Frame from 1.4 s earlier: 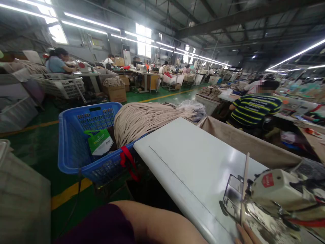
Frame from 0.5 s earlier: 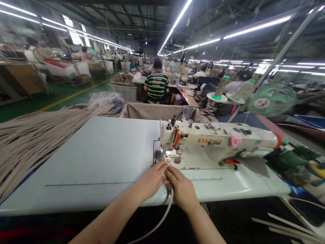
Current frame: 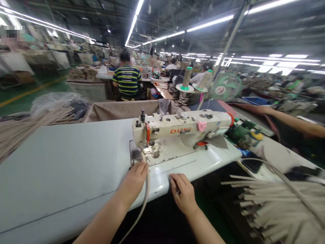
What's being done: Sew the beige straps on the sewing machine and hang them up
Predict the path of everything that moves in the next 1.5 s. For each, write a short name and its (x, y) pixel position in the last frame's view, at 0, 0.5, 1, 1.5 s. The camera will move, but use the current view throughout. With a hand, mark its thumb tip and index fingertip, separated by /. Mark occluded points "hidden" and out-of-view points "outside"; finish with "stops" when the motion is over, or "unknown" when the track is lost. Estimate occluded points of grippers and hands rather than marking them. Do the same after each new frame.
beige strap: (147, 190) (146, 182) (145, 180) (143, 171)
right hand: (173, 181)/(169, 176) (231, 191)/(231, 193) (226, 183)/(225, 184) (227, 179)/(223, 180)

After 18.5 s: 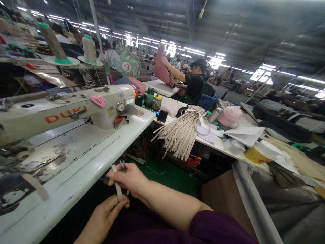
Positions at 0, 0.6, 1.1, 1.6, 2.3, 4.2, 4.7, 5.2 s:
beige strap: (36, 185) (36, 185) (40, 180) (28, 175) (20, 168) outside outside outside
beige strap: (118, 190) (123, 152) hidden hidden (30, 162) outside outside outside
small metal thread snips: (123, 166) hidden hidden hidden hidden (52, 177) (45, 178) (32, 182)
left hand: (125, 200)/(127, 204) (108, 203)/(121, 191) (20, 191)/(30, 177) (19, 200)/(32, 176) (23, 186)/(29, 170) (8, 158)/(11, 150) outside/(1, 157) outside
right hand: (108, 171)/(111, 174) (152, 106)/(149, 112) unknown

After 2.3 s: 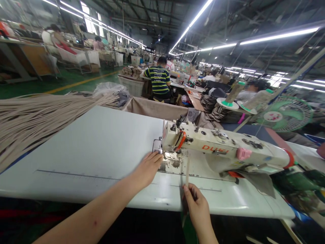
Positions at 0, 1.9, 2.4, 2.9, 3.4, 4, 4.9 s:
beige strap: (163, 153) (162, 136) (161, 131) (145, 133) (129, 139) (119, 142) (109, 145)
beige strap: (187, 180) (166, 160) (166, 161) (166, 164) (161, 170) (161, 170) (159, 162)
small metal thread snips: hidden (167, 175) (166, 173) (166, 175) (147, 166) (138, 167) hidden
left hand: (158, 164)/(164, 158) (164, 143)/(167, 140) (162, 141)/(163, 141) (153, 140)/(150, 144) (134, 157)/(132, 156) (123, 164)/(123, 163) (109, 164)/(111, 167)
right hand: (184, 185)/(184, 192) (166, 174)/(164, 166) (166, 171)/(164, 164) (163, 172)/(161, 169) (147, 161)/(142, 169) (139, 162)/(135, 172) (165, 178)/(164, 165)

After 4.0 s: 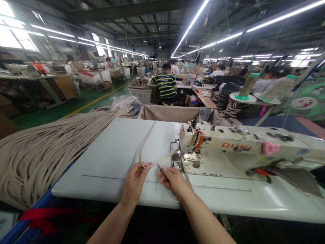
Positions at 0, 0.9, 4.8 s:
beige strap: (142, 148) (133, 152) hidden
beige strap: (185, 173) (180, 163) hidden
left hand: (148, 167)/(147, 166) (136, 167)/(137, 170) unknown
right hand: (162, 165)/(159, 175) (188, 180)/(184, 167) unknown

